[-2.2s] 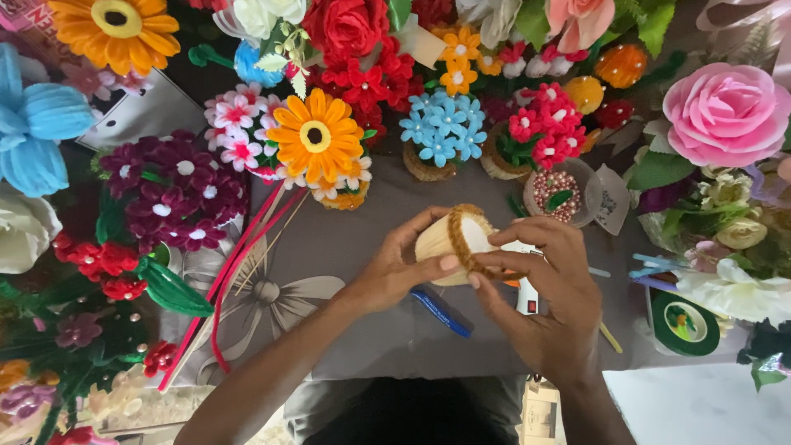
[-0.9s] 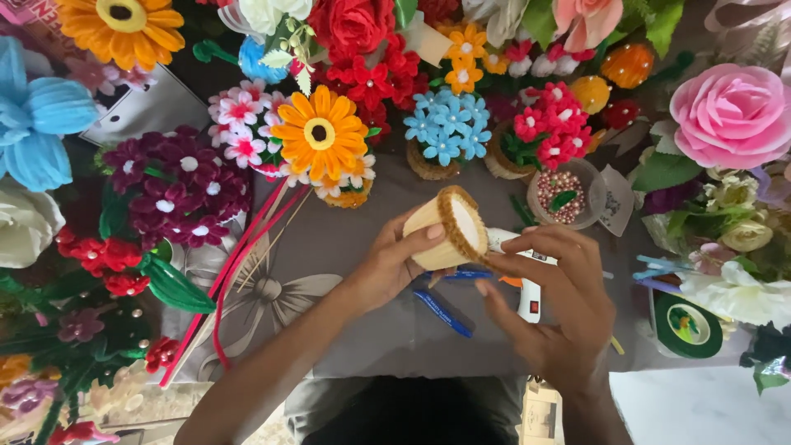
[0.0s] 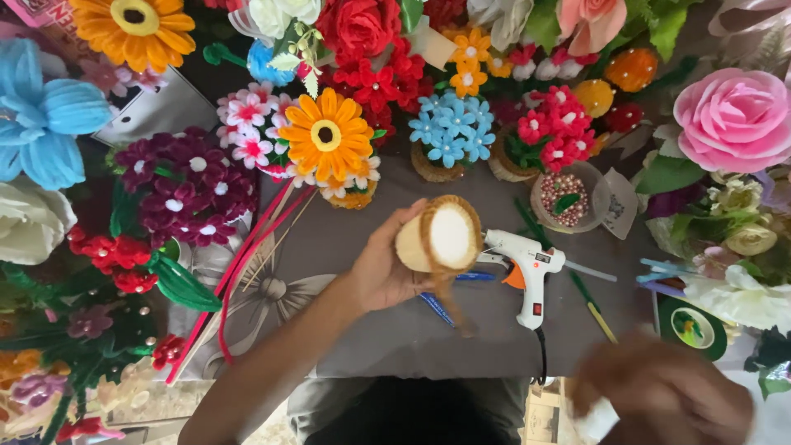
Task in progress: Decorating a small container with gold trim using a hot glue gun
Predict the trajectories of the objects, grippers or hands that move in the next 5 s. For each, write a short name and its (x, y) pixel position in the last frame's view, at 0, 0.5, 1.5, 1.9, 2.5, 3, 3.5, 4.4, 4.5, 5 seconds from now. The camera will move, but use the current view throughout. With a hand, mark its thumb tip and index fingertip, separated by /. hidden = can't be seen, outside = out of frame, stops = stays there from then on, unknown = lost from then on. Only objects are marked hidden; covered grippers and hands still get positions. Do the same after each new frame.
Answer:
small cream pot with gold pipe-cleaner trim: (440, 236) (426, 231) (427, 237) (426, 237) (427, 239) (434, 240) (457, 247) (443, 248) stops
white hot glue gun: (530, 263) (530, 263) (530, 263) (530, 263) (524, 266) (588, 302) (572, 298) (517, 325) (509, 321) (500, 320)
left hand: (420, 205)/(456, 220) (407, 184)/(433, 230) (404, 196)/(423, 187) (406, 197)/(420, 189) (408, 197)/(436, 210) (403, 189)/(451, 238) (426, 211)/(472, 206) (407, 215)/(457, 225) (403, 215)/(455, 215) (411, 216)/(458, 229)
right hand: (643, 424)/(610, 392) (718, 387)/(692, 391) (536, 326)/(529, 323) (552, 318)/(530, 313) (511, 304)/(531, 307) (568, 338)/(560, 328) (496, 297)/(507, 303) (505, 331)/(493, 324) (499, 332)/(486, 321) (492, 335)/(478, 328)

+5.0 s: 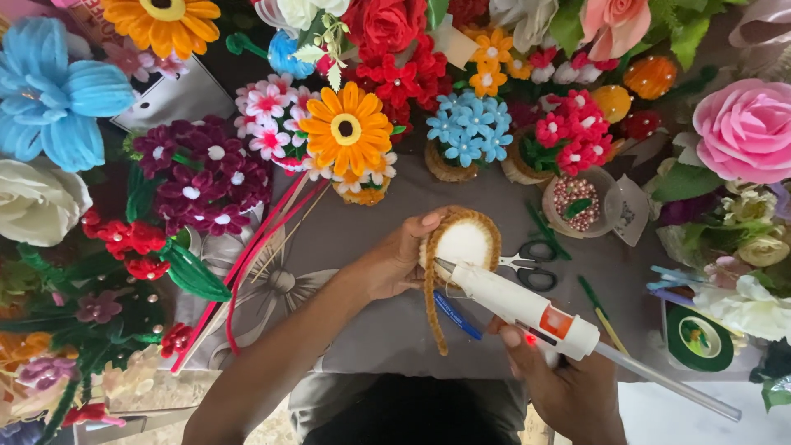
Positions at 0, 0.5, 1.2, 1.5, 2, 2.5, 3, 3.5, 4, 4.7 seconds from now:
white hot glue gun: (529, 314) (528, 314) (531, 318) (534, 322) (540, 324) (540, 324) (544, 324) (544, 324) (549, 325) (557, 327)
right hand: (509, 332)/(493, 325) (505, 331)/(505, 342) (513, 344)/(523, 327) (517, 347)/(527, 333) (522, 345)/(531, 334) (523, 348)/(539, 351) (524, 349)/(544, 356) (526, 353)/(543, 345) (534, 352)/(544, 345) (539, 351)/(552, 356)

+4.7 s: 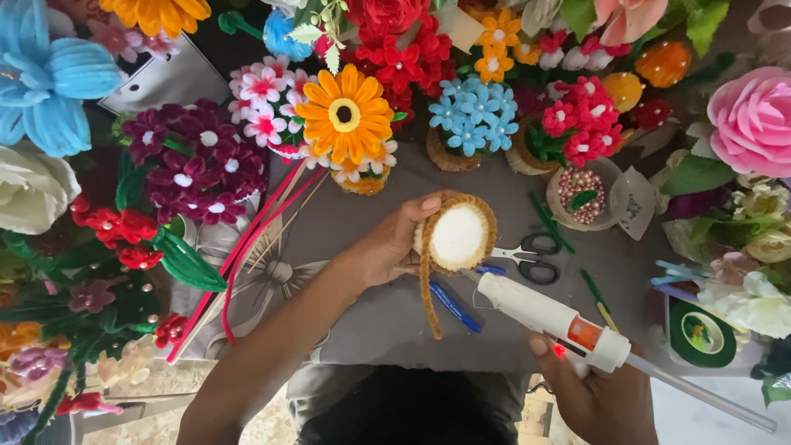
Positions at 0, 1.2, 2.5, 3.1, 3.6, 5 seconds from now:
small cream pot with gold pipe-cleaner trim: (456, 232) (453, 232) (449, 226) (448, 218) stops
white hot glue gun: (556, 323) (568, 318) (564, 301) (550, 296) stops
left hand: (436, 194)/(471, 208) (435, 193)/(470, 209) (429, 192)/(466, 204) (425, 183)/(463, 193) stops
right hand: (538, 347)/(550, 351) (549, 336)/(553, 360) (542, 319)/(543, 325) (527, 311)/(529, 334) (530, 307)/(529, 330) (530, 317)/(530, 332)

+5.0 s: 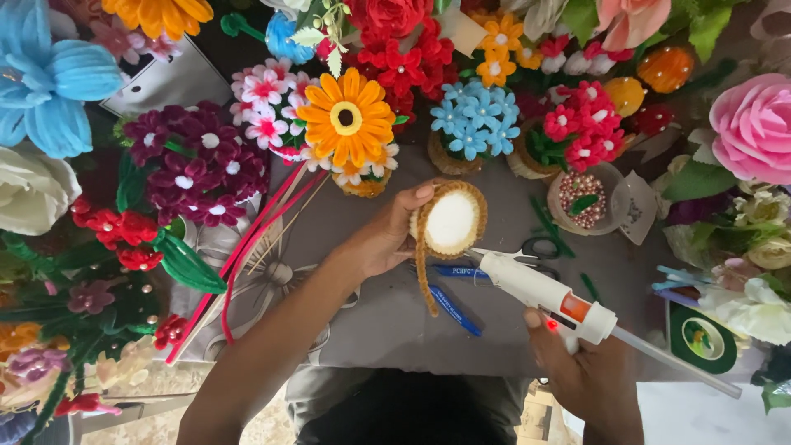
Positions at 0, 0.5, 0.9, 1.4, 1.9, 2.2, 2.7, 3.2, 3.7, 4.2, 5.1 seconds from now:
white hot glue gun: (551, 299) (536, 304) (520, 301) (508, 294) (500, 282) (552, 289) (546, 276) (534, 279) (532, 266) stops
left hand: (430, 186)/(465, 197) (428, 186)/(465, 193) (431, 186)/(465, 193) (433, 190)/(468, 200) (438, 192)/(463, 202) (432, 187)/(464, 198) (426, 188)/(459, 191) (430, 185)/(461, 178) (409, 184)/(456, 191) (418, 212)/(456, 191) (440, 192)/(455, 220)
right hand: (531, 320)/(531, 335) (520, 325)/(522, 345) (508, 323)/(514, 333) (501, 317)/(508, 334) (500, 305)/(505, 329) (537, 299)/(527, 291) (542, 257)/(514, 294) (532, 239)/(520, 298) (532, 261)/(566, 301) (444, 288)/(455, 273) (474, 255)/(459, 236)

